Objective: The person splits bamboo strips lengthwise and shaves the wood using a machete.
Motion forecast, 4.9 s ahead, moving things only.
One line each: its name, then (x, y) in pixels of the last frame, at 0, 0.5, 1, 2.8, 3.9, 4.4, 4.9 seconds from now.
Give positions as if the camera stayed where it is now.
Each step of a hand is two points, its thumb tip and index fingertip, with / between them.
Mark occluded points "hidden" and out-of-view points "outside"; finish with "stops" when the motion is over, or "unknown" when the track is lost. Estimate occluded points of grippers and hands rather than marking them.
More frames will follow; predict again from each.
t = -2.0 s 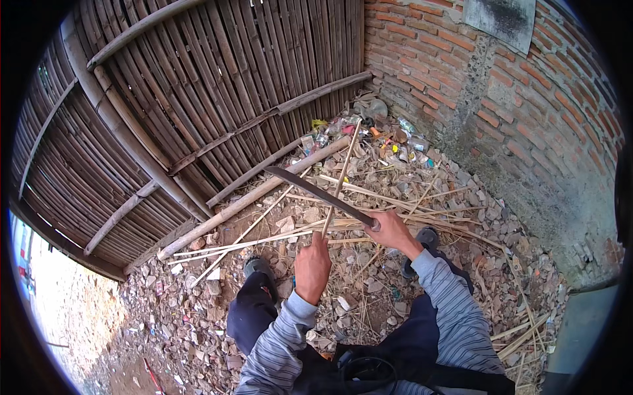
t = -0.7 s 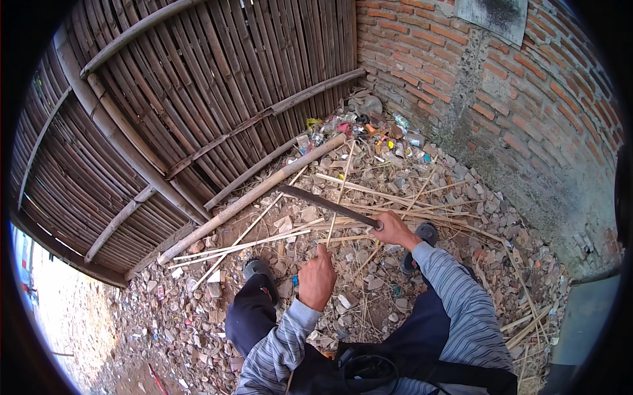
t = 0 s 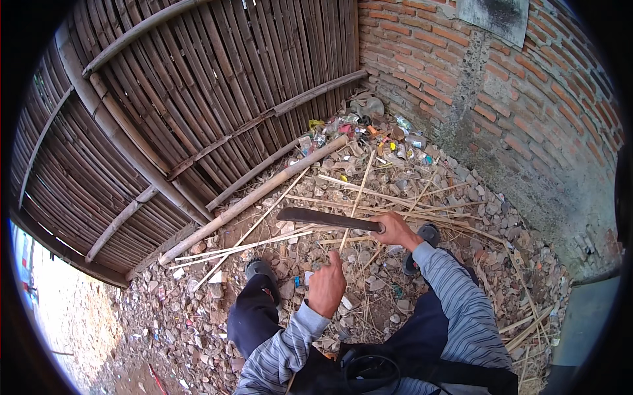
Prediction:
dark-bladed machete: (332, 219) (349, 206) (331, 212) (405, 251) (357, 264) (346, 254) (358, 235)
flat pale bamboo strip: (350, 221) (360, 226) (356, 236) (383, 296) (420, 230) (401, 237) (399, 241)
left hand: (335, 266)/(330, 259) (344, 274)/(337, 265) (340, 281)/(333, 279) (358, 359)/(361, 361) (389, 280)/(388, 284) (373, 284)/(376, 291) (373, 284)/(370, 293)
right hand: (373, 230)/(372, 223) (386, 221)/(383, 211) (380, 222)/(382, 218) (443, 322)/(431, 310) (406, 284)/(418, 272) (393, 283)/(408, 273) (396, 273)/(411, 268)

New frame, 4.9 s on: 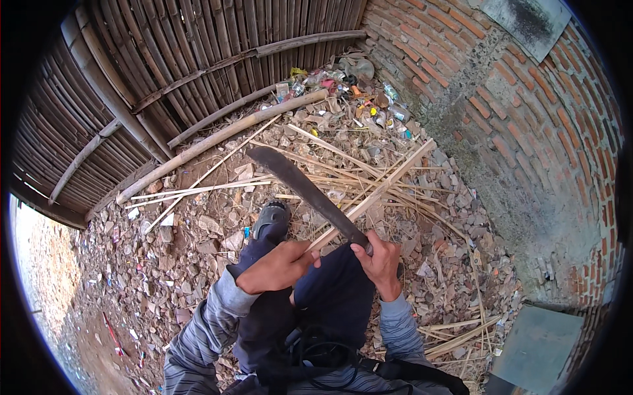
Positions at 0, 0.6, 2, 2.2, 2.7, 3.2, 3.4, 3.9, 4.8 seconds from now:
dark-bladed machete: (313, 196) (332, 175) (331, 166) (303, 182) (305, 182) (364, 142) (300, 201) (290, 208) (297, 192)
flat pale bamboo strip: (356, 211) (347, 203) (335, 192) (347, 191) (352, 190) (349, 188) (353, 189) (349, 189) (355, 186)
left hand: (318, 254)/(314, 264) (308, 251)/(302, 265) (299, 244)/(285, 257) (300, 246)/(285, 259) (301, 247)/(286, 259) (300, 247)/(286, 259) (301, 248)/(285, 260) (299, 248)/(281, 258) (301, 242)/(291, 244)
right hand: (347, 246)/(365, 243) (361, 231)/(370, 229) (362, 210)/(370, 204) (350, 225)/(360, 214) (352, 223)/(363, 212) (373, 200)/(382, 198) (360, 220)/(366, 213) (356, 216)/(360, 208) (342, 243)/(352, 229)

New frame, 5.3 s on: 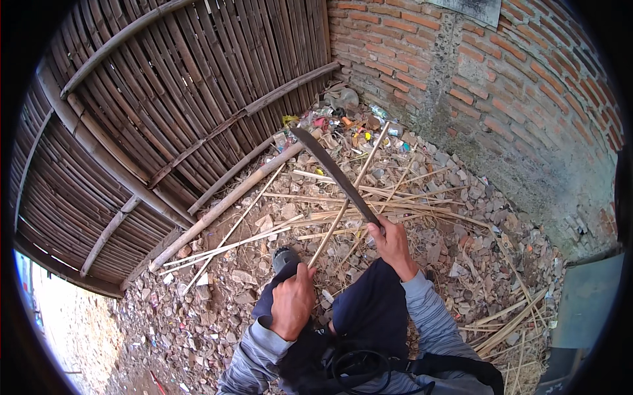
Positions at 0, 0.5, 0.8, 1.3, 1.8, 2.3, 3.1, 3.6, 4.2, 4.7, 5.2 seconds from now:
dark-bladed machete: (342, 180) (340, 185) (309, 208) (375, 161) (404, 159) (330, 196) (323, 201) (321, 199) (319, 200) (311, 195) (301, 219)
flat pale bamboo strip: (340, 214) (345, 222) (351, 221) (350, 226) (355, 218) (337, 208) (347, 232) (339, 224) (339, 215) (346, 211) (348, 213)
left hand: (312, 273)/(303, 279) (316, 278)/(306, 283) (318, 278)/(308, 282) (318, 281)/(314, 294) (337, 267)/(322, 261) (335, 248)/(321, 249) (337, 249)/(326, 255) (330, 252)/(327, 251) (330, 245)/(324, 256) (336, 245)/(328, 253) (335, 256)/(326, 255)
right hand: (364, 229)/(371, 227) (369, 229)/(375, 226) (360, 239)/(366, 231) (374, 217)/(370, 214) (363, 215)/(362, 214) (362, 245)/(368, 231) (358, 246)/(359, 239) (355, 248)/(354, 244) (356, 249)/(357, 244) (362, 246)/(364, 237) (360, 260)/(362, 249)

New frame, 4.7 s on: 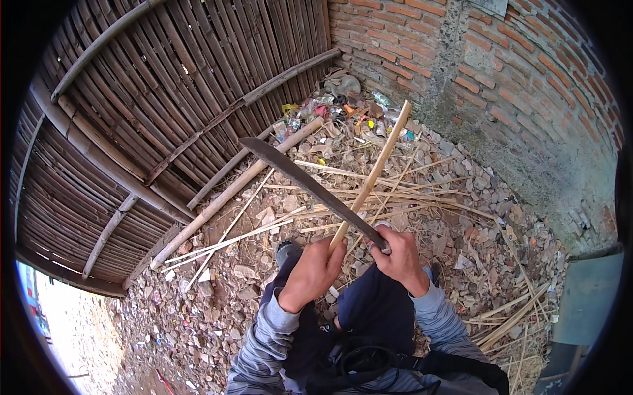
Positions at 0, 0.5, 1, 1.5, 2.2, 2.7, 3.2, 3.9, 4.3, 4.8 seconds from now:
dark-bladed machete: (316, 190) (306, 216) (309, 213) (326, 180) (360, 152) (360, 143) (361, 136) (346, 164) (331, 185) (321, 210)
flat pale bamboo strip: (355, 207) (358, 209) (358, 210) (357, 206) (358, 204) (355, 195) (362, 197) (368, 203) (364, 202) (369, 211)
left hand: (345, 245)/(336, 253) (343, 255)/(334, 255) (340, 253)/(333, 250) (341, 250)/(335, 253) (338, 251)/(331, 255) (335, 248)/(327, 253) (339, 251)/(329, 253) (343, 255)/(332, 254) (353, 241)/(337, 259) (349, 251)/(351, 264)
right hand: (372, 244)/(374, 234) (369, 259)/(372, 247) (372, 245)/(376, 235) (376, 232)/(381, 220) (390, 206)/(395, 198) (393, 196)/(395, 188) (397, 188)/(399, 178) (400, 197)/(400, 186) (384, 238)/(391, 216) (379, 248)/(392, 226)

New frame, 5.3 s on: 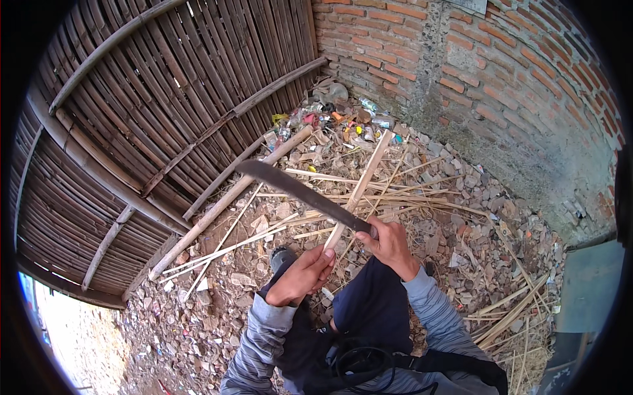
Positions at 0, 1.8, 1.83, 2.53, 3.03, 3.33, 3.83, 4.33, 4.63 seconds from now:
dark-bladed machete: (311, 197) (308, 192) (306, 191) (303, 190) (356, 141) (306, 210) (307, 208) (314, 193) (290, 229)
flat pale bamboo strip: (349, 207) (349, 203) (349, 202) (343, 204) (347, 210) (358, 206) (365, 204) (354, 205) (359, 208)
left hand: (330, 249)/(331, 265) (331, 259)/(329, 272) (330, 258)/(329, 272) (327, 258)/(325, 269) (329, 261)/(326, 271) (339, 259)/(336, 270) (337, 260)/(331, 258) stops
right hand: (354, 235)/(366, 228) (359, 230)/(372, 217) (357, 232)/(371, 218) (344, 233)/(360, 225) (379, 195)/(386, 202) (360, 237)/(376, 231) (363, 234)/(376, 226) (360, 228)/(373, 224) (347, 252)/(364, 242)

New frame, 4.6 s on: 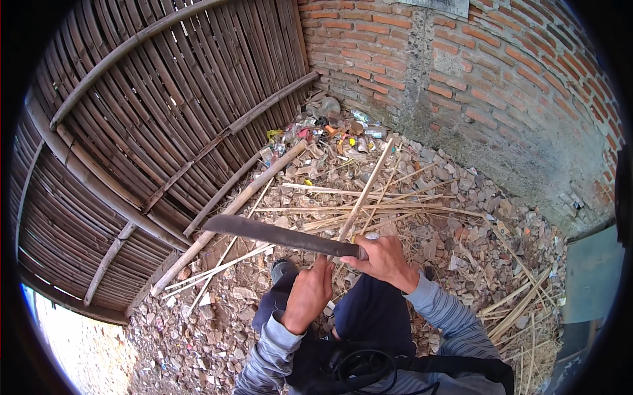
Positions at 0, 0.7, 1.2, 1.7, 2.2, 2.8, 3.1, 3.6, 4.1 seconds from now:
dark-bladed machete: (289, 238) (322, 197) (311, 218) (311, 242) (353, 181) (381, 167) (413, 211) (432, 226) (377, 173)
flat pale bamboo strip: (353, 214) (345, 225) (347, 230) (346, 234) (351, 236) (351, 238) (332, 235) (302, 244) (303, 263)
left hand: (332, 266)/(325, 267) (325, 274)/(318, 275) (324, 283)/(316, 282) (320, 290)/(314, 291) (325, 291)/(318, 293) (323, 293)/(318, 292) (311, 292)/(312, 303) (293, 307)/(299, 321) (298, 322)/(308, 331)
right hand: (344, 258)/(361, 247) (359, 233)/(373, 229) (356, 248)/(370, 240) (359, 254)/(373, 244) (381, 227)/(390, 227) (398, 206)/(402, 218) (411, 241)/(414, 255) (419, 261)/(418, 267) (401, 250)/(384, 261)

